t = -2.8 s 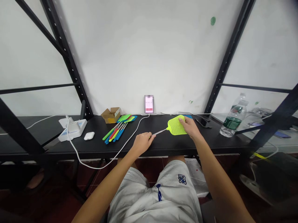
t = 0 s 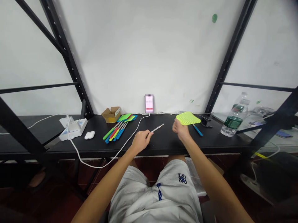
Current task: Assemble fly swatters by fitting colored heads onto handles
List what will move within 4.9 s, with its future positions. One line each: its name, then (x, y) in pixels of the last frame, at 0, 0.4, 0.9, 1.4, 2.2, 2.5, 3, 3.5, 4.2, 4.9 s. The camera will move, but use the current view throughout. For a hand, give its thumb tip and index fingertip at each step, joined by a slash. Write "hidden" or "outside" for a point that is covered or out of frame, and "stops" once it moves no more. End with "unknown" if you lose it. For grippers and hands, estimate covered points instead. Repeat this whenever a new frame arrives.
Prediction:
yellow-green swatter head: (188, 118) (181, 118) (175, 121) (175, 121) (176, 121) (176, 121) (180, 119) (193, 115) (188, 114) (182, 124)
telescopic handle with yellow-green grip: (151, 133) (152, 133) (152, 133) (152, 133) (152, 134) (152, 134) (153, 134) (159, 131) (158, 129) (154, 132)
right hand: (175, 118)/(180, 125) (171, 119)/(174, 127) (167, 121)/(168, 130) (165, 123)/(166, 131) (163, 125)/(164, 133) (161, 125)/(166, 132) (165, 123)/(171, 129) (177, 118)/(184, 124) (191, 115)/(192, 118) (186, 123)/(188, 121)

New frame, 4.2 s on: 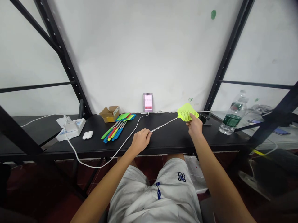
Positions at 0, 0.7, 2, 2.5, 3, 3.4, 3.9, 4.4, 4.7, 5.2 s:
yellow-green swatter head: (187, 112) (181, 123) (182, 121) (175, 123) (167, 124) (166, 124) (137, 100) (120, 107) (122, 113) (120, 116)
telescopic handle with yellow-green grip: (157, 128) (153, 131) (153, 131) (149, 132) (145, 133) (145, 133) (124, 123) (107, 124) (110, 126) (109, 129)
left hand: (151, 133)/(150, 136) (148, 133)/(147, 135) (148, 133)/(149, 136) (148, 133)/(148, 136) (147, 133)/(147, 136) (148, 133)/(148, 135) (126, 121)/(128, 122) (110, 126)/(110, 122) (111, 127)/(110, 124) (114, 127)/(111, 127)
right hand: (190, 113)/(191, 116) (185, 122)/(187, 120) (184, 121)/(188, 119) (176, 122)/(180, 120) (168, 125)/(172, 121) (169, 124)/(172, 121) (187, 120)/(189, 119) (190, 127)/(194, 126) (191, 129)/(193, 126) (192, 126)/(195, 125)

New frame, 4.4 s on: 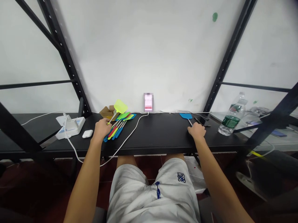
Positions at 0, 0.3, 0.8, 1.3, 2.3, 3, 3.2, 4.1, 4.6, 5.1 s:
yellow-green swatter head: (121, 107) (123, 112) (120, 116) stops
telescopic handle with yellow-green grip: (108, 123) (111, 125) (109, 128) stops
blue swatter head: (186, 116) (188, 116) (183, 115) (179, 95) (178, 109) (177, 119) (171, 122) (164, 129) stops
metal swatter rod: (190, 123) (191, 124) (189, 123) (185, 109) (165, 122) (158, 129) (155, 130) (145, 136) stops
blue handle grip: hidden hidden hidden (190, 118) (155, 132) (148, 135) (145, 136) (129, 142) stops
left hand: (110, 125)/(110, 121) (112, 127)/(111, 123) (115, 126)/(111, 126) (121, 123)/(118, 123) (152, 137)/(153, 139) (151, 135)/(151, 135) (152, 133)/(152, 135) (154, 134)/(151, 137) stops
right hand: (190, 128)/(194, 127) (191, 129)/(193, 127) (191, 127)/(195, 126) (187, 118)/(186, 118) (158, 126)/(157, 129) (166, 121)/(163, 125) (161, 124)/(158, 128) (167, 129)/(167, 128) stops

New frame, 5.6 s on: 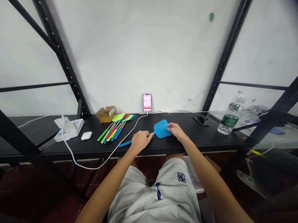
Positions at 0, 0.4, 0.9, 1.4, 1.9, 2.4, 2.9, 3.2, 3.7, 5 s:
blue swatter head: (162, 129) (167, 127) (170, 128) (174, 127) stops
metal swatter rod: (144, 137) (144, 137) (145, 137) (151, 135) (157, 130) (161, 128) (163, 127) (166, 124) (171, 124) (175, 124)
blue handle grip: (126, 144) (126, 144) (126, 144) (128, 141) (140, 139) (146, 136) (148, 135) (152, 132) (155, 131) (150, 128)
left hand: (153, 134)/(147, 139) (153, 134)/(147, 139) (153, 134)/(147, 138) (153, 135)/(151, 137) (152, 134)/(152, 135) (153, 134)/(153, 134) (153, 134)/(153, 134) (153, 134)/(153, 134) (153, 135)/(153, 135) (147, 132)/(146, 134)
right hand: (167, 129)/(166, 128) (173, 128)/(171, 126) (175, 124)/(175, 122) (156, 132)/(158, 138) (162, 124)/(164, 131) (167, 121)/(168, 128) (162, 123)/(164, 130) (166, 121)/(168, 129) (171, 120)/(172, 127) (185, 118)/(179, 123)

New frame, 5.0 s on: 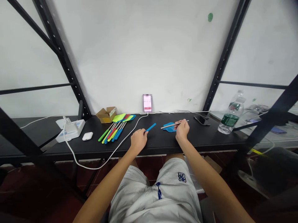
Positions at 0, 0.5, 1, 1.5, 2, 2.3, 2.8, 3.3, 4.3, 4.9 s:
metal swatter rod: (175, 124) (173, 126) (170, 124) (163, 123) (173, 122) (174, 122) (173, 122) (172, 122) (159, 131) (153, 126)
blue handle grip: (150, 128) (148, 132) (149, 131) (148, 126) (153, 129) (153, 130) (154, 130) (155, 131) (146, 144) (141, 146)
left hand: (147, 132)/(146, 134) (147, 134)/(145, 136) (147, 134)/(146, 135) (146, 130)/(145, 131) (149, 134)/(149, 135) (149, 135)/(150, 135) (149, 135)/(150, 135) (150, 135)/(150, 136) (156, 137)/(156, 137) (151, 133)/(150, 136)
right hand: (185, 118)/(179, 123) (179, 118)/(175, 123) (167, 122)/(167, 128) (163, 125)/(164, 132) (174, 118)/(172, 123) (175, 118)/(174, 122) (174, 118)/(174, 123) (170, 120)/(170, 124) (162, 125)/(160, 129) (164, 131)/(169, 129)

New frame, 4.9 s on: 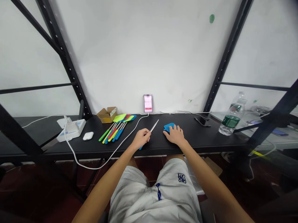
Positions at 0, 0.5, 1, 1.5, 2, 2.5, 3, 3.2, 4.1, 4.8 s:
blue swatter head: (170, 128) (157, 137) (155, 141) (159, 130) (177, 118) (177, 120) (177, 120) (176, 120) (177, 123) (175, 123)
metal swatter rod: (154, 126) (150, 124) (148, 124) (151, 124) (156, 127) (160, 130) (160, 130) (160, 130) (162, 134) (161, 134)
left hand: (151, 133)/(150, 136) (149, 131)/(148, 134) (148, 130)/(147, 132) (149, 131)/(149, 134) (153, 134)/(153, 137) (155, 136)/(156, 139) (156, 136)/(157, 139) (156, 137)/(156, 140) (157, 139)/(157, 143) (156, 139)/(157, 143)
right hand: (165, 132)/(170, 129) (156, 154)/(155, 138) (159, 146)/(154, 141) (160, 131)/(163, 132) (179, 116)/(177, 115) (180, 117)/(179, 115) (180, 117)/(180, 116) (179, 117)/(179, 116) (178, 118)/(178, 119) (176, 119)/(176, 119)

